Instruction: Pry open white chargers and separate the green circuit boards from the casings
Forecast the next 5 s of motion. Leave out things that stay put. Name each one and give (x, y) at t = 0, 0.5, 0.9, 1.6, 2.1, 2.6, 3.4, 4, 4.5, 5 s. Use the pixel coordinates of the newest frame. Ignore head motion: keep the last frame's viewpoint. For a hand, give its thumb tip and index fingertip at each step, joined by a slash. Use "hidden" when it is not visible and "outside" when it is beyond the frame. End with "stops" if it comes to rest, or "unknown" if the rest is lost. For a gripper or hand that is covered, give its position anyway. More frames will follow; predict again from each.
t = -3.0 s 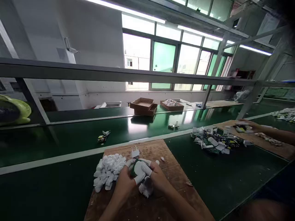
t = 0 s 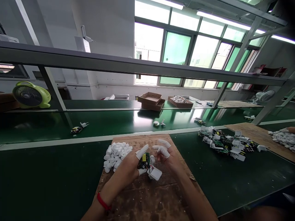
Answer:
green circuit board with white plug: (147, 164) (150, 176) (153, 183) (158, 177) (157, 177) (160, 181) (159, 181) (50, 119) stops
left hand: (142, 166)/(145, 147) (153, 184)/(147, 147) (156, 199)/(151, 152) (158, 204)/(151, 148) (155, 196)/(145, 146) (156, 208)/(149, 149) (149, 201)/(147, 152) (106, 137)/(104, 130) (148, 179)/(152, 169) unknown
right hand: (159, 148)/(158, 141) (158, 163)/(153, 169) (158, 169)/(152, 175) (166, 182)/(155, 179) (166, 178)/(155, 177) (168, 187)/(155, 180) (161, 174)/(149, 173) (157, 149)/(152, 151) (209, 147)/(208, 142) (194, 156)/(195, 148)

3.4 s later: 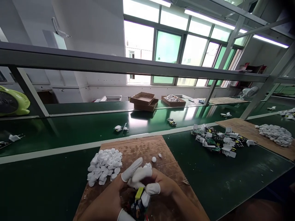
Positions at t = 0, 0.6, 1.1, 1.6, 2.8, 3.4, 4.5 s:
green circuit board with white plug: (140, 204) outside stops
green circuit board with white plug: hidden hidden hidden (183, 149) (122, 155) (127, 161) (137, 179)
lump of white putty: hidden (148, 175) (145, 174) hidden (135, 187) (131, 187) (131, 187)
left hand: outside/(136, 160) (87, 147)/(86, 138) (138, 190)/(143, 177) unknown
right hand: (147, 188)/(135, 188) (147, 155)/(142, 157) (201, 147)/(200, 142) (187, 158)/(188, 149) (137, 171)/(142, 175) (141, 162)/(138, 156) (140, 180)/(135, 165)

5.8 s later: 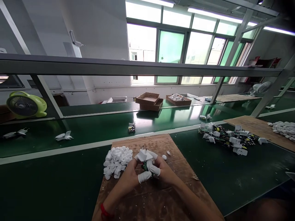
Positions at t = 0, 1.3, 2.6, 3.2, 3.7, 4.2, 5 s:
green circuit board with white plug: (146, 163) (144, 159) (144, 155) (141, 156) (148, 179) (156, 187) (156, 185)
left hand: (152, 174)/(147, 157) (144, 160)/(147, 156) (149, 162)/(146, 151) (143, 163)/(138, 147) (148, 188)/(146, 154) (154, 210)/(146, 149) (155, 201)/(144, 148)
right hand: (149, 168)/(141, 154) (147, 162)/(145, 159) (158, 148)/(156, 148) (156, 163)/(152, 165) (157, 168)/(153, 161) (163, 183)/(156, 178) unknown

